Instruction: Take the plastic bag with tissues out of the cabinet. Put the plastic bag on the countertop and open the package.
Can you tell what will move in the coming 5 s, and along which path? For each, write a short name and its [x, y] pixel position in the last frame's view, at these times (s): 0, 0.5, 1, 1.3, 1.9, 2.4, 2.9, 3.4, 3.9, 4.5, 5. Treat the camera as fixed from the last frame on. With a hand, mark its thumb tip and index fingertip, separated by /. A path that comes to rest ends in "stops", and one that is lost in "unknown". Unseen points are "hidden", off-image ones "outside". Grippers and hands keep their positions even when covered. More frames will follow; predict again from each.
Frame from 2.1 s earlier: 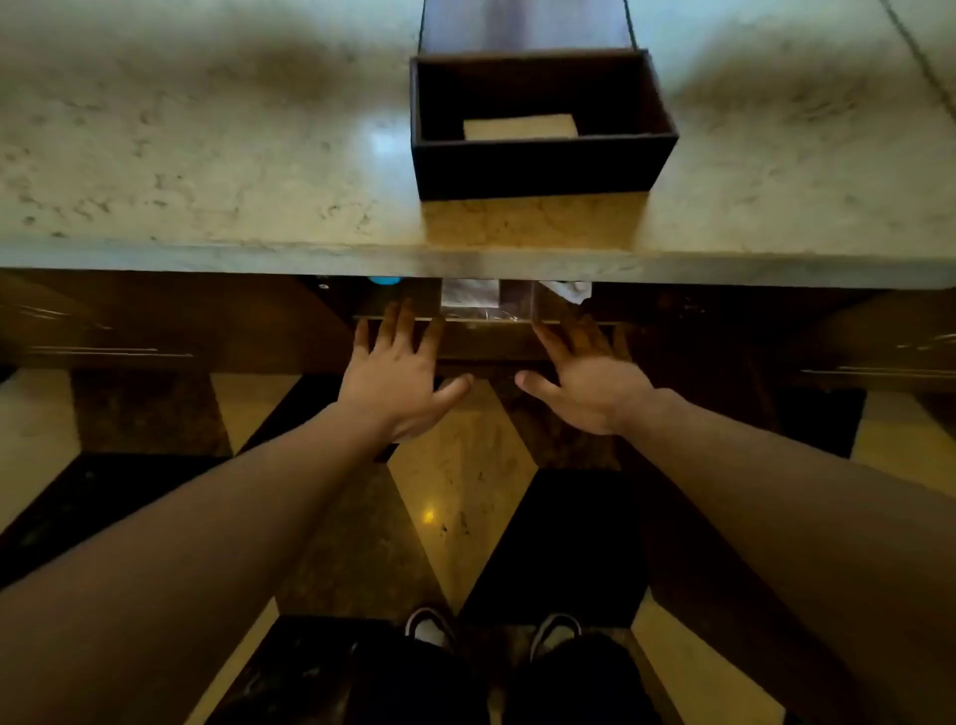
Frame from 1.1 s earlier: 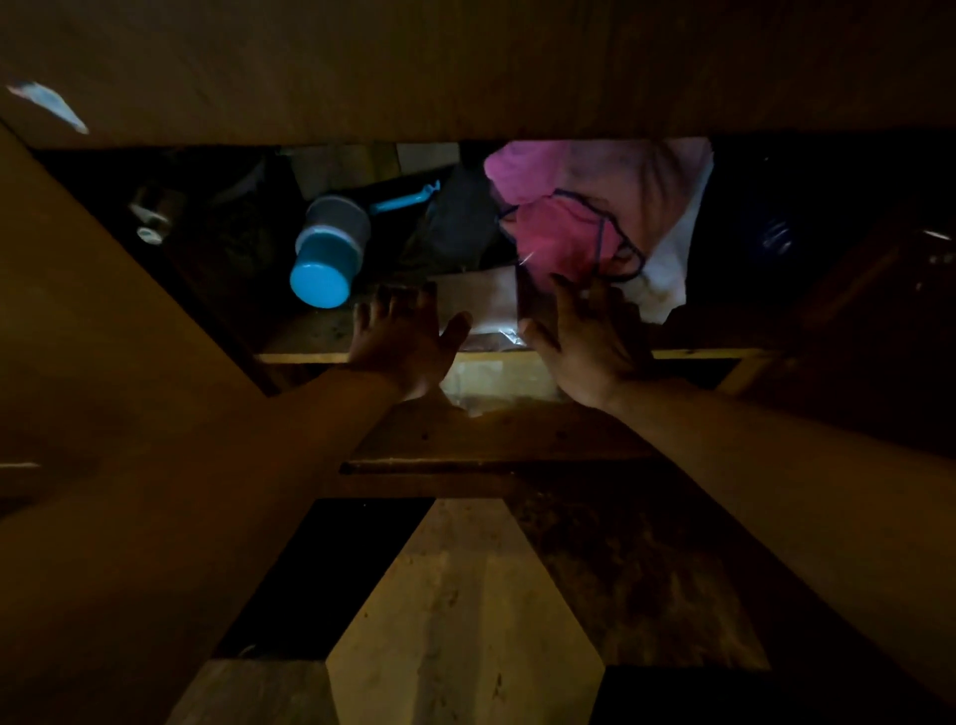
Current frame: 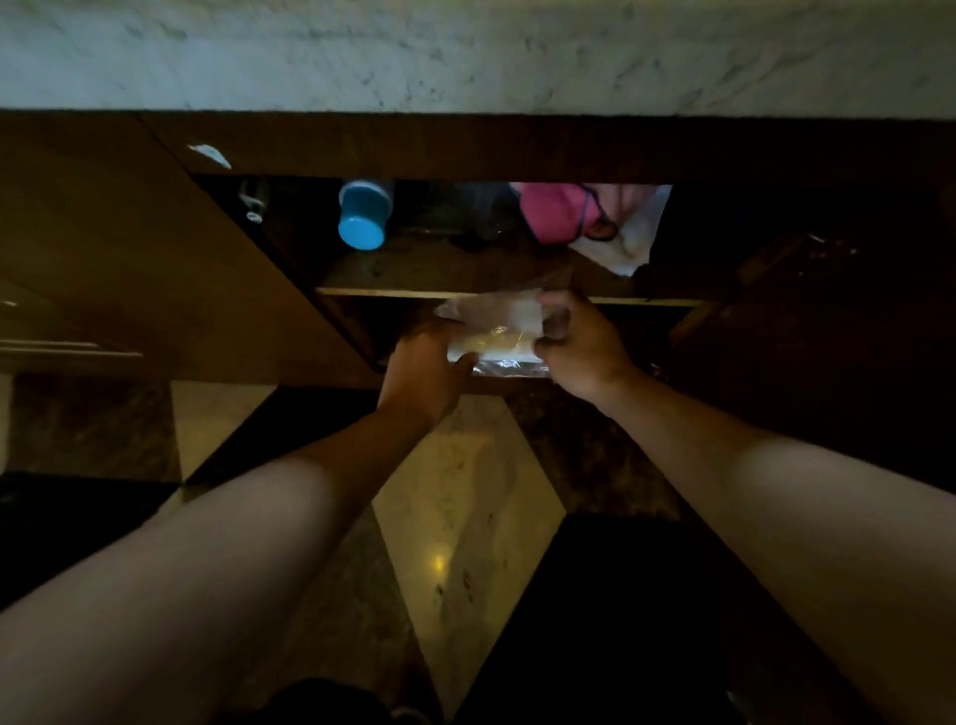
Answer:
clear plastic zip bag: [505, 332] [581, 296] hidden hidden outside outside outside hidden hidden hidden hidden
stack of white tissues: [494, 332] [554, 298] hidden hidden outside outside outside outside hidden hidden outside
left hand: [476, 355]/[468, 333] [504, 360]/[475, 309] unknown
right hand: [540, 347]/[540, 305] [641, 351]/[637, 268] unknown

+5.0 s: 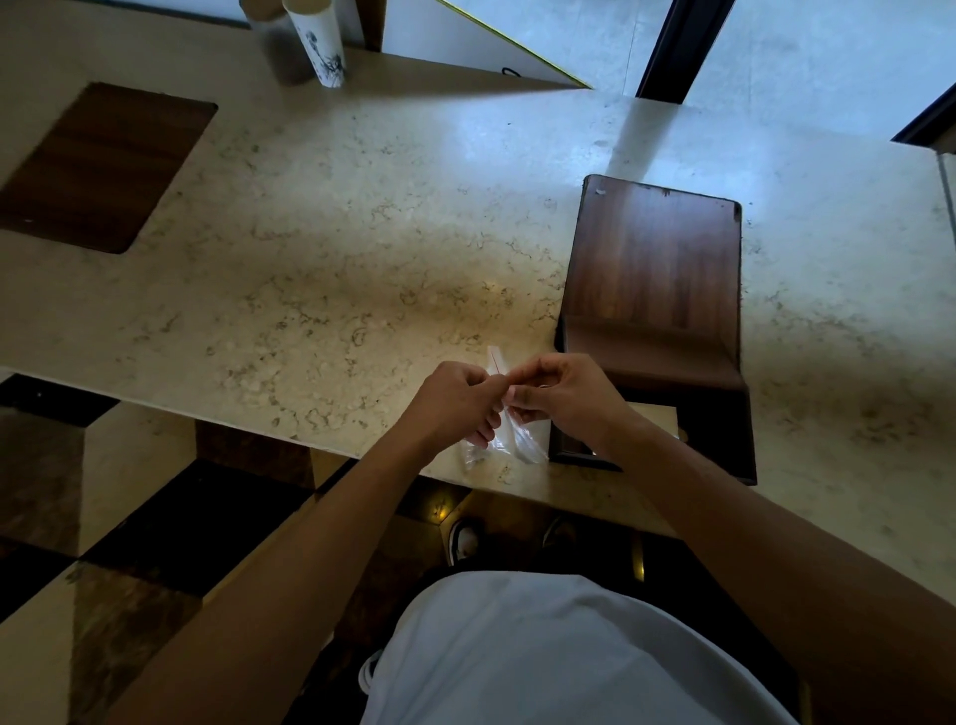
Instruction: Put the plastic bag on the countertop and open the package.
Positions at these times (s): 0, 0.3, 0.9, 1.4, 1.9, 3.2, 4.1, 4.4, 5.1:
clear plastic zip bag: [505, 425] [503, 424] [504, 402] [511, 395] [502, 389] [512, 369] [520, 392] [517, 394] [498, 378]
stack of white tissues: [500, 432] [496, 429] [502, 403] [508, 397] [494, 391] [481, 371] [493, 394] [499, 398] [536, 366]
left hand: [501, 382]/[500, 410] [499, 373]/[485, 403] [457, 380]/[435, 386] [484, 373]/[454, 401] [468, 370]/[447, 393] [451, 345]/[448, 361] [490, 387]/[497, 364] [503, 390]/[504, 369] [464, 377]/[467, 373]
right hand: [507, 394]/[504, 387] [503, 384]/[509, 386] [551, 363]/[551, 364] [547, 353]/[552, 353] [550, 349]/[552, 344] [559, 370]/[537, 331] [552, 389]/[554, 395] [538, 395]/[543, 391] [578, 370]/[571, 356]

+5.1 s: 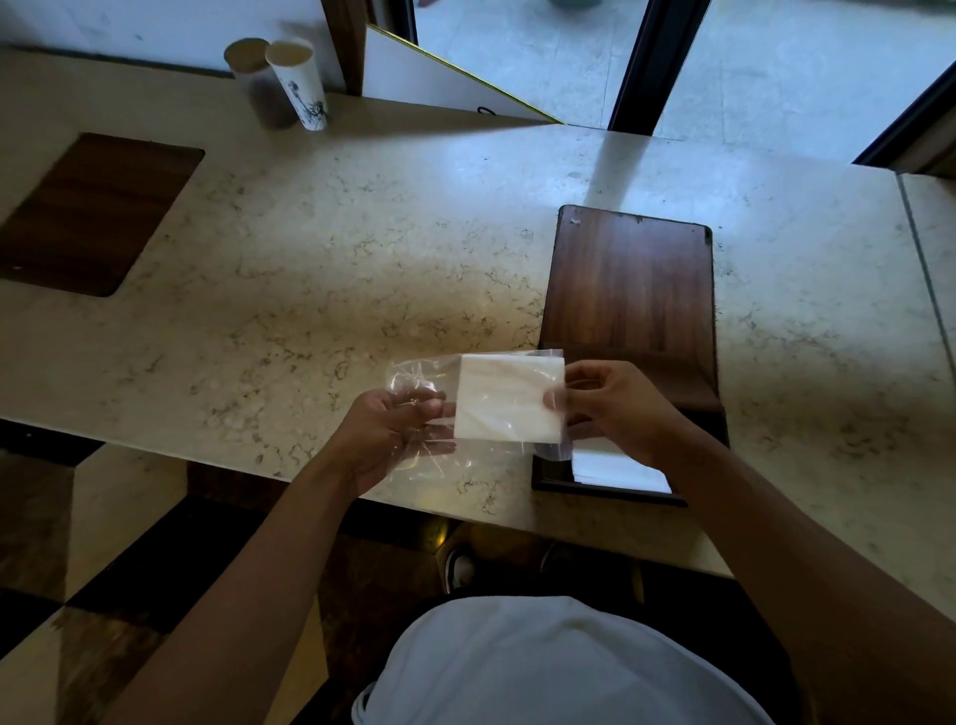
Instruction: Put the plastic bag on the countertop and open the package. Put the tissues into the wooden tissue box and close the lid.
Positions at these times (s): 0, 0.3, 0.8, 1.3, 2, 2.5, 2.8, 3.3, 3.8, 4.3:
clear plastic zip bag: [475, 410] [426, 400] [426, 409] [437, 429] [448, 416] stops
stack of white tissues: [509, 398] [541, 389] [554, 364] [525, 385] [498, 404] [551, 432] [618, 442] [627, 451] stops
left hand: [439, 411]/[444, 407] [397, 412]/[398, 405] [423, 428]/[425, 429] [432, 449]/[432, 467] [429, 368]/[475, 409] [528, 417]/[533, 404] [566, 425]/[570, 418] [590, 425]/[591, 427] [590, 424]/[591, 435] [594, 434]/[583, 441]
right hand: [549, 400]/[544, 387] [579, 388]/[578, 376] [582, 376]/[585, 369] [556, 394]/[559, 383] [538, 409]/[535, 393] [593, 429]/[594, 415] [657, 438]/[657, 427] [664, 451]/[658, 436] stops

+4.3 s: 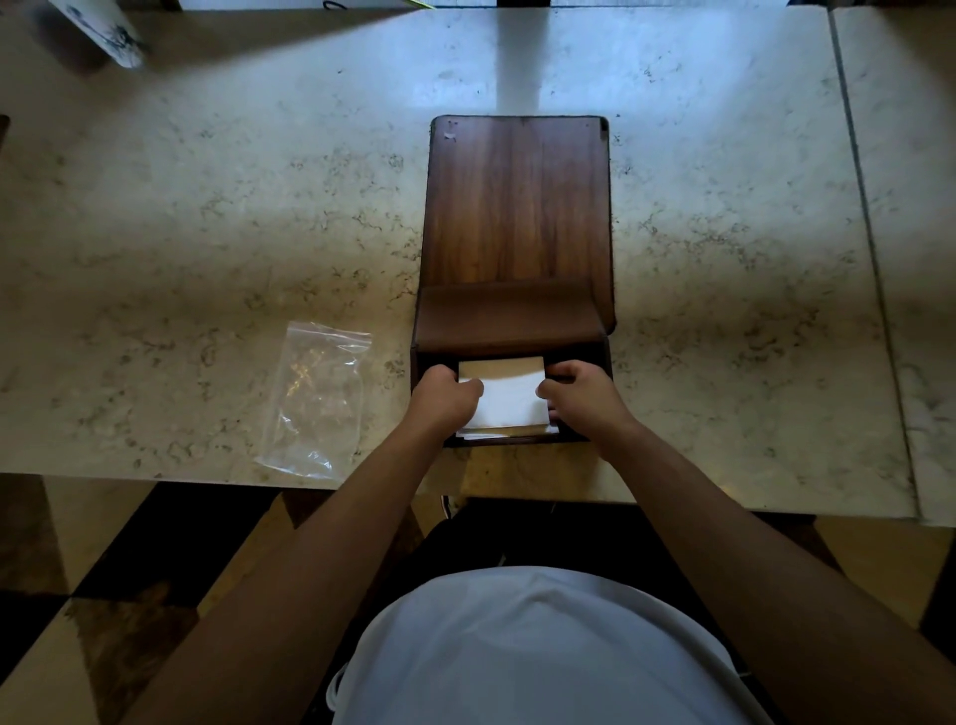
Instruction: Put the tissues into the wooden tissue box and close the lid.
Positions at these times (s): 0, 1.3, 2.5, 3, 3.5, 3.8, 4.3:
left hand: [474, 383]/[462, 394] [472, 396]/[468, 395] [481, 387]/[475, 379] [461, 371]/[449, 351] [419, 341]/[423, 338] [413, 329]/[414, 316] [383, 311]/[394, 338]
right hand: [542, 387]/[540, 373] [543, 407]/[557, 411] [545, 392]/[556, 386] [548, 362]/[547, 343] [588, 327]/[597, 316] [595, 311]/[597, 299] [631, 319]/[613, 335]

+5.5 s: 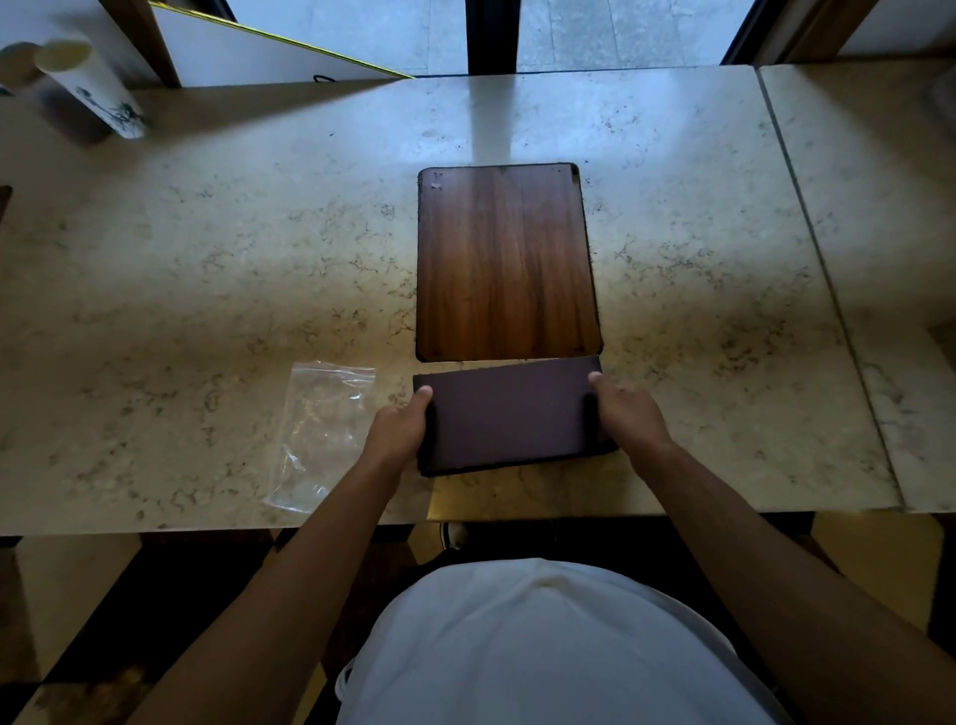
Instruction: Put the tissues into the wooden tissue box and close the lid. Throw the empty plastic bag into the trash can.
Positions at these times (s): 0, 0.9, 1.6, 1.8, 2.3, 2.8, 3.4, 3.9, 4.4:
clear plastic zip bag: [321, 437] [321, 437] [321, 437] [321, 437] [321, 437] [297, 435] [288, 443] [311, 428] [469, 400]
wooden tissue box with hinged lid: [512, 416] [513, 395] [512, 405] stops
left hand: [425, 387]/[431, 421] [418, 391]/[415, 382] [419, 394]/[414, 385] [396, 392]/[396, 376] [263, 409]/[267, 396] [270, 434]/[261, 423] [269, 445]/[276, 449] [301, 433]/[301, 427] [429, 381]/[444, 387]
right hand: [597, 370]/[589, 405] [600, 376]/[607, 355] [598, 390]/[600, 372] [593, 376]/[605, 337] [395, 357]/[399, 314] [336, 414]/[377, 375] [334, 418]/[362, 367] [376, 390]/[379, 408] [517, 389]/[505, 385]

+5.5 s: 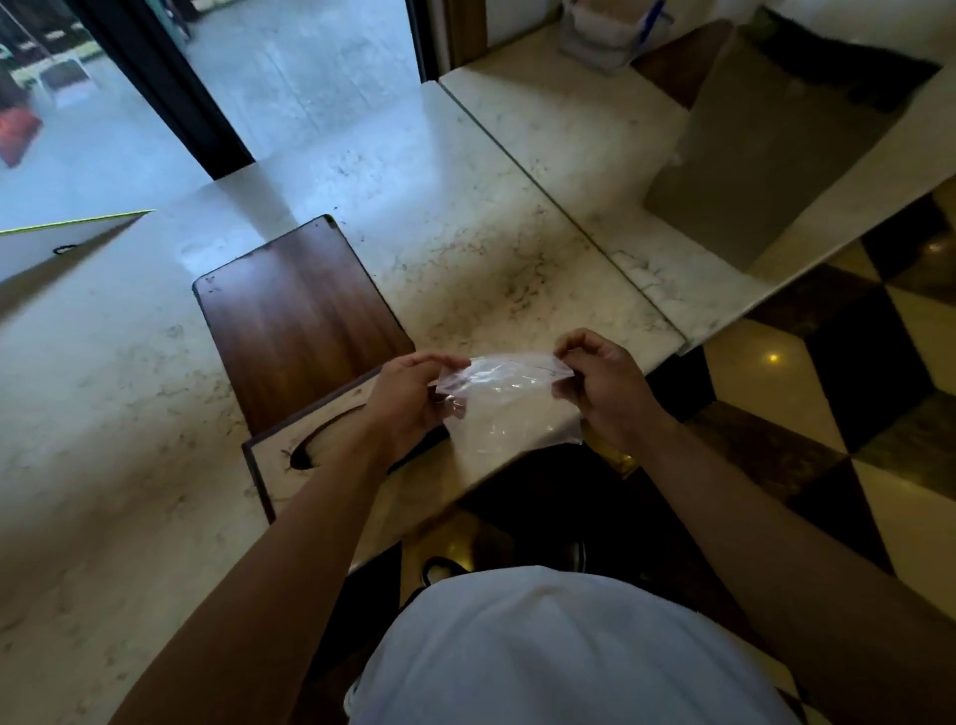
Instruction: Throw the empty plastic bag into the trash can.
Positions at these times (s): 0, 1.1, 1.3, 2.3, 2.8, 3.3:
clear plastic zip bag: [508, 404] [721, 434] [725, 459] [670, 505] [675, 507] [680, 508]
left hand: [448, 378]/[472, 374] [703, 419]/[696, 421] [692, 440]/[702, 437] [671, 474]/[656, 479] unknown
right hand: [565, 364]/[558, 359] [740, 459]/[754, 450] [744, 490]/[759, 480] [682, 513]/[681, 516] unknown

